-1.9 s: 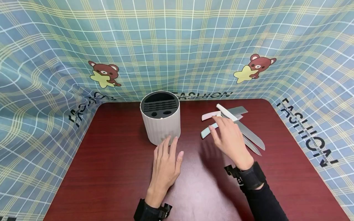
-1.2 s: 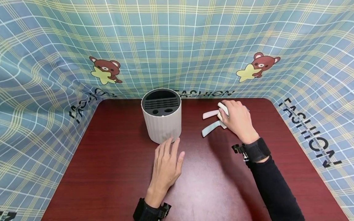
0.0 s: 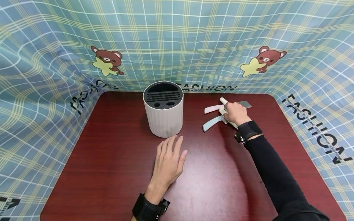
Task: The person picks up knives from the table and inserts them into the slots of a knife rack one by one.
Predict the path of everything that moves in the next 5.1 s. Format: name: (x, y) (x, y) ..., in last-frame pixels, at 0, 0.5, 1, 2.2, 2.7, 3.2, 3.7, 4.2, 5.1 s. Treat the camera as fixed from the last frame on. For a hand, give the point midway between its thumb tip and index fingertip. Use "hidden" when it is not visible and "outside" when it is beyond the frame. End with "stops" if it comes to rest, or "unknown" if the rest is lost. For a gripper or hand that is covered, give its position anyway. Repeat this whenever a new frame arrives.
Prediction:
cream-handled knife: (224, 114) (224, 114) (224, 113) (224, 114) (225, 112) (231, 105) (235, 95) (230, 88) (218, 86)
right hand: (226, 112) (226, 114) (227, 115) (226, 116) (228, 115) (235, 107) (237, 96) (233, 87) (220, 86)

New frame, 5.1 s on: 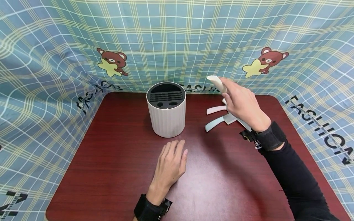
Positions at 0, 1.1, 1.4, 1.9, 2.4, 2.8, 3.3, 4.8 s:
cream-handled knife: (220, 86) (203, 100) (198, 105) (188, 117) (183, 131) (179, 135) (178, 141) (180, 143)
right hand: (221, 86) (207, 101) (202, 106) (193, 119) (187, 132) (183, 137) (181, 141) (183, 142)

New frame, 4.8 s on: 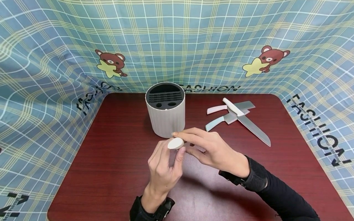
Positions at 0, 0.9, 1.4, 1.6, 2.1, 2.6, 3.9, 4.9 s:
cream-handled knife: (176, 145) (177, 135) (176, 126) (176, 122) (177, 113) (177, 95) (183, 74) (179, 71)
left hand: (181, 144) (183, 133) (182, 124) (181, 120) (181, 111) (179, 95) (186, 72) (182, 68)
right hand: (180, 143) (198, 135) (198, 145) (196, 148) (193, 148) (192, 149) (194, 148) (196, 148)

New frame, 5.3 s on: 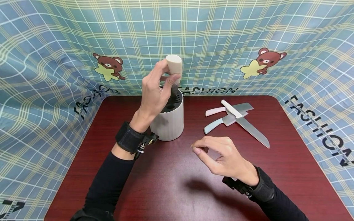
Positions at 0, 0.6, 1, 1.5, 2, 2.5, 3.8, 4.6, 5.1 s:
cream-handled knife: (175, 75) (177, 75) (177, 76) (177, 77) (178, 77) (177, 78) (177, 79) (176, 83) (176, 86)
left hand: (177, 67) (179, 64) (179, 61) (179, 60) (180, 58) (179, 59) (179, 66) (177, 73) (177, 77)

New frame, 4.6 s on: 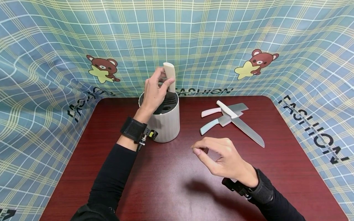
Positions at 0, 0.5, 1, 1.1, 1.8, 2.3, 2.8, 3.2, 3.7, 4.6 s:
left hand: (172, 75) (172, 78) (173, 80) (172, 80) (168, 83) (166, 81) (161, 80) (177, 99) (184, 120) (189, 150)
right hand: (195, 152) (195, 151) (195, 152) (195, 152) (194, 152) (194, 152) (193, 152) (192, 151) (192, 152) (204, 131)

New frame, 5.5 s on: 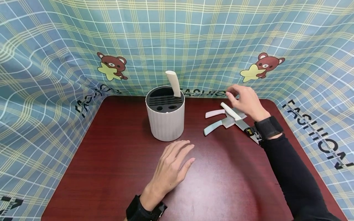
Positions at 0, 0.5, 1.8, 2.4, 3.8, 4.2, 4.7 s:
long white-handled knife: (242, 125) (242, 125) (238, 121) (237, 121) (239, 111) (229, 106) (215, 105)
right hand: (228, 94) (229, 97) (232, 113) (233, 113) (234, 98) (226, 96) (212, 105)

